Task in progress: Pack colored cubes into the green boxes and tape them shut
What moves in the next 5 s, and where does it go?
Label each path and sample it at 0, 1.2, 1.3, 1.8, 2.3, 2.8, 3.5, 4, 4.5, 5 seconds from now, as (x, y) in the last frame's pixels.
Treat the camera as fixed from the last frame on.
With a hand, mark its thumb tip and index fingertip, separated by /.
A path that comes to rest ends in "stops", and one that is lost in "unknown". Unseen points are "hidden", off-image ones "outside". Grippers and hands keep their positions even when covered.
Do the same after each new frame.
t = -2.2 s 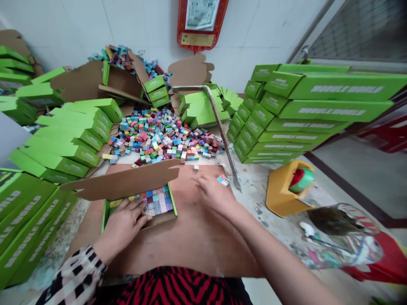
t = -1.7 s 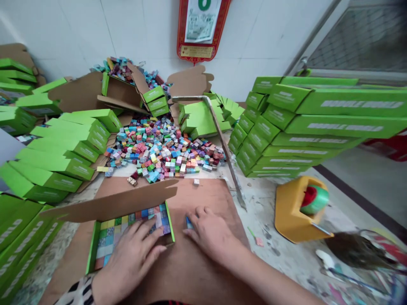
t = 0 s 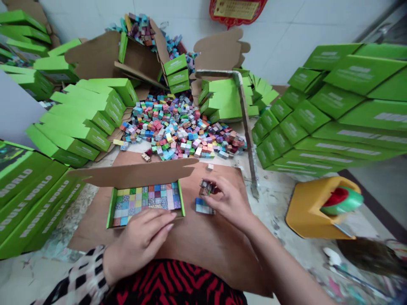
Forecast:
row of gray patterned cubes: (207, 188) (198, 241) (197, 240) (195, 239) (191, 239) (164, 216) (162, 214) (166, 215) (167, 214) hidden
single pale cube: (211, 167) (211, 167) (211, 167) (214, 210) (203, 242) hidden hidden hidden hidden hidden
left hand: (166, 225)/(178, 216) (192, 249)/(200, 241) (191, 247)/(198, 244) (192, 244)/(194, 241) (180, 251)/(190, 234) (154, 219)/(166, 216) (154, 215)/(161, 216) (159, 214)/(164, 213) (161, 209)/(159, 209) (169, 213)/(176, 218)
right hand: (205, 194)/(201, 180) (212, 229)/(198, 220) (212, 192)/(206, 187) (214, 211)/(210, 205) (201, 250)/(196, 240) (176, 220)/(170, 222) (178, 212)/(170, 216) (175, 209)/(173, 216) (181, 200)/(178, 205) (182, 209)/(176, 209)

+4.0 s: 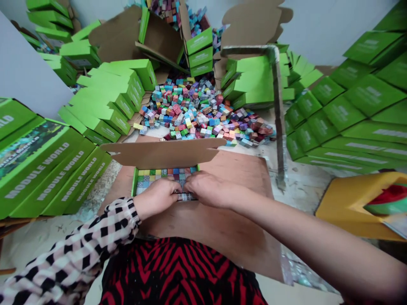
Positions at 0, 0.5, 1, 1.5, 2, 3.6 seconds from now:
small patterned cube: hidden hidden hidden hidden (218, 136) (192, 193)
left hand: (178, 195)/(183, 195) (179, 190)/(178, 191) (189, 194)/(195, 200) (188, 194)/(194, 201) (188, 194)/(196, 199) (185, 199)/(188, 201)
right hand: (195, 192)/(192, 198) (203, 182)/(199, 187) (204, 191)/(197, 191) (207, 183)/(203, 187) (214, 137)/(218, 134) (197, 192)/(199, 197)

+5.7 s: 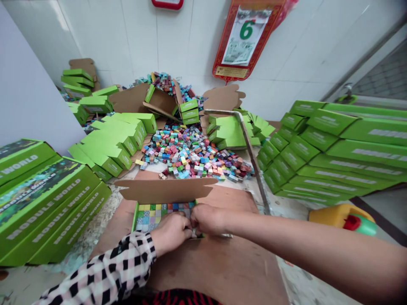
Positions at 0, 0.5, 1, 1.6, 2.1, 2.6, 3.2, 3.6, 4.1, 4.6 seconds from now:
open green box of cubes: (167, 214) (167, 214) (167, 214) (167, 214) (174, 225) (179, 223) stops
left hand: (193, 233)/(192, 234) (194, 233)/(195, 236) (198, 235)/(191, 235) (183, 213)/(195, 208) unknown

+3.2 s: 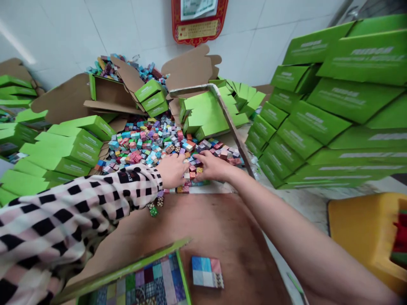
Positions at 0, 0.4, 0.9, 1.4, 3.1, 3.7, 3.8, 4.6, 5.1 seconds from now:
pink, purple and yellow cube cluster: (195, 169) (186, 170) (186, 173) (186, 173) (200, 225) stops
blue and red cube slab: hidden hidden hidden hidden (201, 178) (191, 178) stops
left hand: (186, 178)/(185, 168) (181, 177)/(173, 169) (183, 183)/(179, 165) (180, 181)/(180, 164) (191, 191)/(193, 183) (185, 184)/(185, 171) (181, 183)/(185, 171) (178, 187)/(181, 171) (184, 193)/(178, 174)
right hand: (196, 181)/(194, 157) (190, 183)/(190, 159) (193, 189)/(187, 161) (191, 186)/(188, 163) (205, 198)/(199, 180) (203, 188)/(196, 175) (202, 187)/(196, 175) (202, 186)/(188, 167) (201, 186)/(188, 169)

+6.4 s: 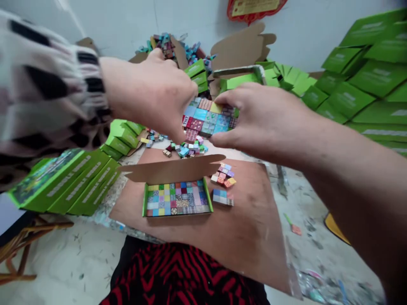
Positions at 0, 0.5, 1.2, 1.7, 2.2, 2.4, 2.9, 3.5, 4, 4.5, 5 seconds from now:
blue and red cube slab: (207, 119) (165, 203) (164, 201) (159, 201) (164, 200) (164, 200) (162, 200) (162, 200) (163, 200) (162, 200) (167, 200)
left hand: (187, 142)/(171, 113) (151, 216)/(154, 186) (148, 206)/(155, 194) (154, 211)/(155, 203) (158, 210)/(156, 207) (157, 211)/(156, 206) (150, 210)/(149, 205) (147, 206)/(144, 204) (153, 202)/(154, 197) (150, 203)/(153, 197) (149, 203)/(155, 197)
right hand: (210, 138)/(215, 116) (175, 213)/(171, 193) (178, 206)/(170, 193) (165, 209)/(167, 211) (175, 205)/(169, 188) (176, 205)/(169, 187) (175, 204)/(169, 187) (174, 205)/(168, 187) (174, 205)/(168, 188) (175, 205)/(168, 187) (186, 204)/(184, 185)

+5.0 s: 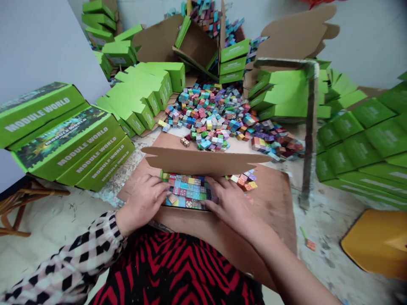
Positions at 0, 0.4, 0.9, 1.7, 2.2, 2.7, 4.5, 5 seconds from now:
blue and red cube slab: (185, 191) (181, 191) (180, 190) (179, 183) (182, 190) (181, 191) (175, 189) (174, 190)
left hand: (169, 192)/(173, 186) (163, 190)/(165, 173) (163, 191)/(167, 173) (167, 188)/(162, 172) (167, 188)/(162, 172) (167, 188)/(161, 172) (170, 185)/(165, 170) unknown
right hand: (204, 199)/(204, 179) (196, 197)/(195, 182) (194, 192)/(193, 177) (177, 202)/(170, 201) (204, 182)/(196, 174) (202, 182)/(193, 177) (186, 191)/(182, 182) (185, 192)/(182, 183)

